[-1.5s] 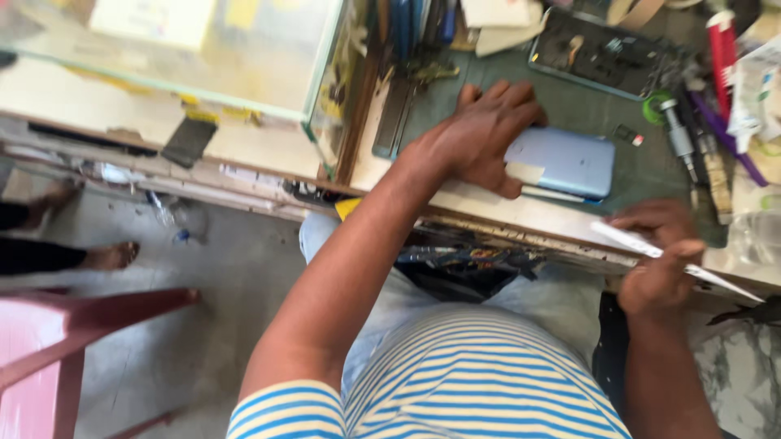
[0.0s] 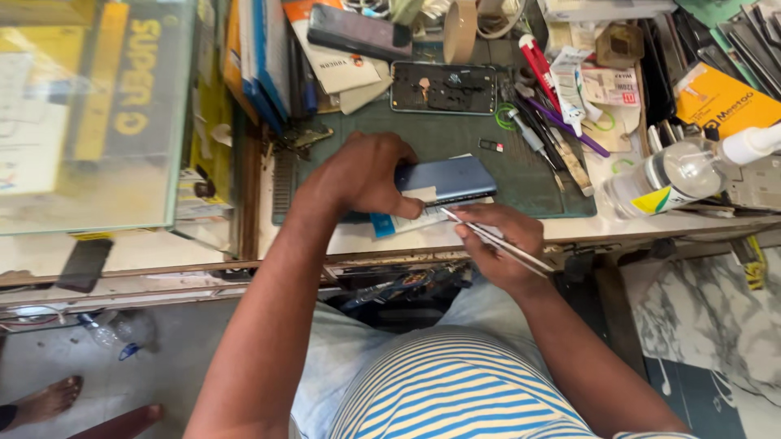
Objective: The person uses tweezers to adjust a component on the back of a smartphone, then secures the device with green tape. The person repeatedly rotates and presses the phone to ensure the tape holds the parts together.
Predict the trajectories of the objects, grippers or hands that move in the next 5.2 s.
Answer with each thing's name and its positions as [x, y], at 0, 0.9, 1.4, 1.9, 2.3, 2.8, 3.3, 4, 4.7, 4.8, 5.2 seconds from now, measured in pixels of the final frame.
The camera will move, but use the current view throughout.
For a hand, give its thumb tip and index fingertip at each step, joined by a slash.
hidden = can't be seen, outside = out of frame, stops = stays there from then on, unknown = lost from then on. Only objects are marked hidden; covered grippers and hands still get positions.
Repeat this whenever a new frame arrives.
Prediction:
metal tweezers: [498, 243] [484, 247] stops
right hand: [458, 228]/[462, 214] [442, 228]/[451, 219] stops

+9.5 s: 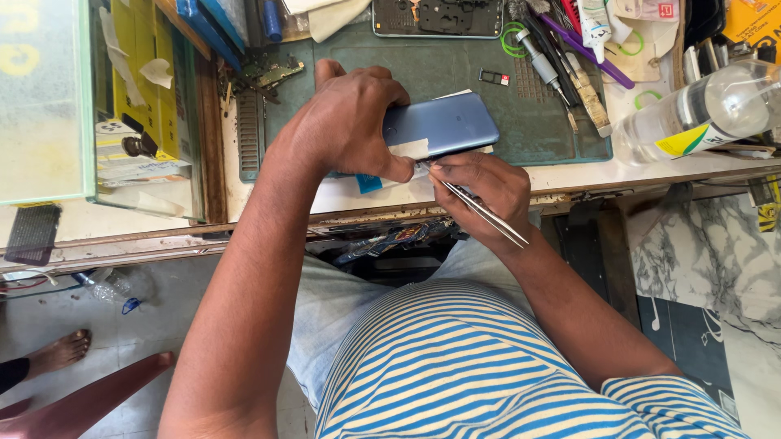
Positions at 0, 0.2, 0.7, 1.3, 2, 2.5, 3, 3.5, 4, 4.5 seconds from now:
blue smartphone with white replacement screen: [431, 127] [430, 127] [429, 127] [422, 130] [412, 135] [472, 60] [490, 41] [468, 84] [460, 95] [411, 134]
metal tweezers: [481, 210] [481, 209] [487, 211] [535, 87] hidden hidden hidden hidden hidden [517, 82]
left hand: [398, 174]/[393, 111] [398, 175]/[393, 110] [399, 174]/[396, 109] [398, 180]/[400, 98] [392, 180]/[403, 55] [393, 134]/[308, 11] [405, 145]/[363, 74] [452, 169]/[390, 84] [455, 173]/[400, 93] [431, 164]/[410, 104]
right hand: [430, 179]/[439, 170] [429, 178]/[439, 170] [437, 182]/[444, 171] [521, 112]/[551, 119] [452, 169]/[428, 103] [514, 126]/[472, 62] [554, 87]/[474, 60] [547, 108]/[458, 91] [531, 117]/[451, 101] [440, 187]/[439, 132]

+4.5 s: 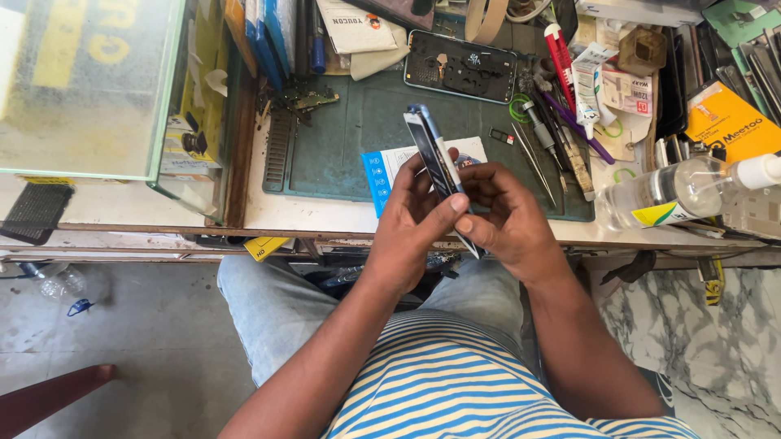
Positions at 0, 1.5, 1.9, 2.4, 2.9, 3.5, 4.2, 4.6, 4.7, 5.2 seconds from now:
blue smartphone with white replacement screen: [441, 174] [455, 188] [456, 187] [456, 187] [457, 186] [454, 186] stops
left hand: [460, 202]/[439, 149] [470, 215]/[434, 154] [476, 222]/[430, 149] [477, 221]/[430, 149] [481, 218]/[438, 151] [477, 215]/[431, 151] [474, 215]/[433, 152] stops
right hand: [464, 223]/[461, 176] [478, 209]/[482, 158] [485, 208]/[490, 160] [483, 207]/[487, 165] [482, 207]/[486, 161] [480, 206]/[487, 159] [475, 205]/[483, 157] stops

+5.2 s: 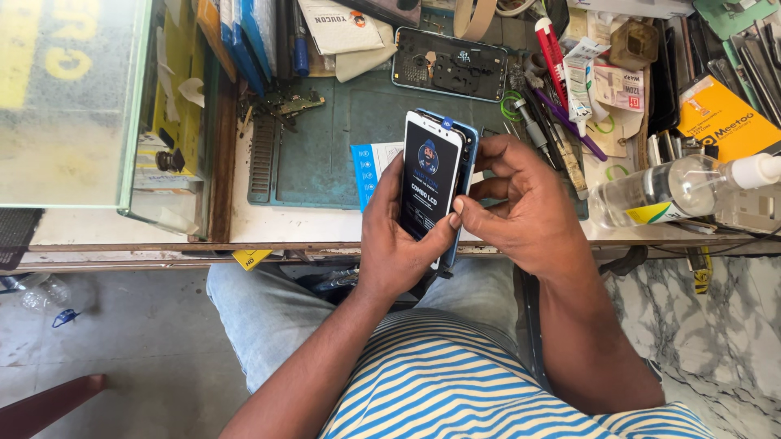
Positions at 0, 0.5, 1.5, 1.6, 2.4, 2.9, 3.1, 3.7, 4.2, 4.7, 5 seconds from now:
blue smartphone with white replacement screen: [436, 187] [435, 186] [434, 186] [434, 186] [436, 187] [428, 184] [418, 177] [411, 172] [414, 174] [412, 187] [412, 173]
left hand: [456, 217]/[412, 149] [454, 216]/[413, 148] [454, 216]/[412, 148] [454, 215]/[413, 149] [455, 214]/[414, 149] [452, 207]/[409, 146] [442, 197]/[404, 144] [414, 186]/[407, 138] [417, 207]/[384, 122] [421, 203]/[391, 127] [424, 185]/[392, 135]
right hand: [459, 206]/[467, 153] [458, 204]/[465, 154] [457, 203]/[464, 151] [457, 203]/[465, 152] [458, 203]/[465, 152] [461, 201]/[461, 151] [459, 215]/[457, 166] [430, 250]/[432, 188] [428, 260]/[430, 184] [416, 270]/[427, 184] [430, 232]/[436, 179]

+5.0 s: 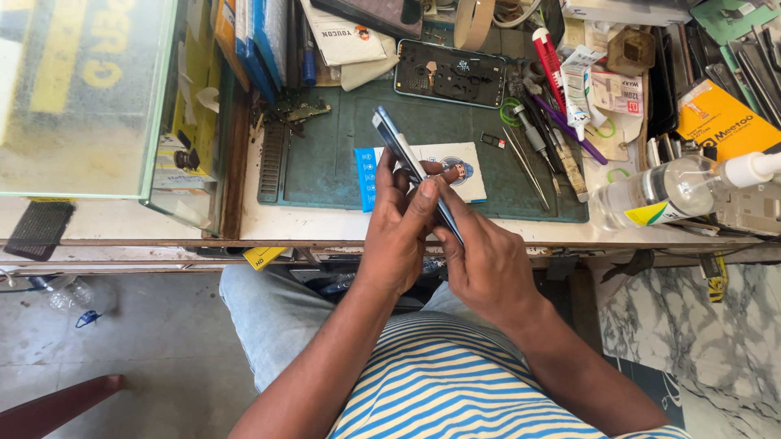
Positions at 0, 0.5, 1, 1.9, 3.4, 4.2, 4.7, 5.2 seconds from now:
blue smartphone with white replacement screen: [419, 174] [407, 193] [466, 258] [446, 292] [401, 257] [392, 223] [396, 208] [428, 173]
left hand: [430, 184]/[400, 140] [438, 197]/[420, 170] [449, 291]/[455, 225] [423, 337]/[470, 305] [425, 298]/[438, 196] [357, 212]/[369, 204] [360, 196]/[378, 189] [405, 171]/[398, 146]
right hand: [437, 229]/[441, 179] [436, 277]/[438, 211] [489, 273]/[464, 224] [484, 280]/[454, 261] [445, 281]/[424, 282] [430, 268]/[431, 223] [434, 255]/[440, 215] [450, 203]/[454, 175]

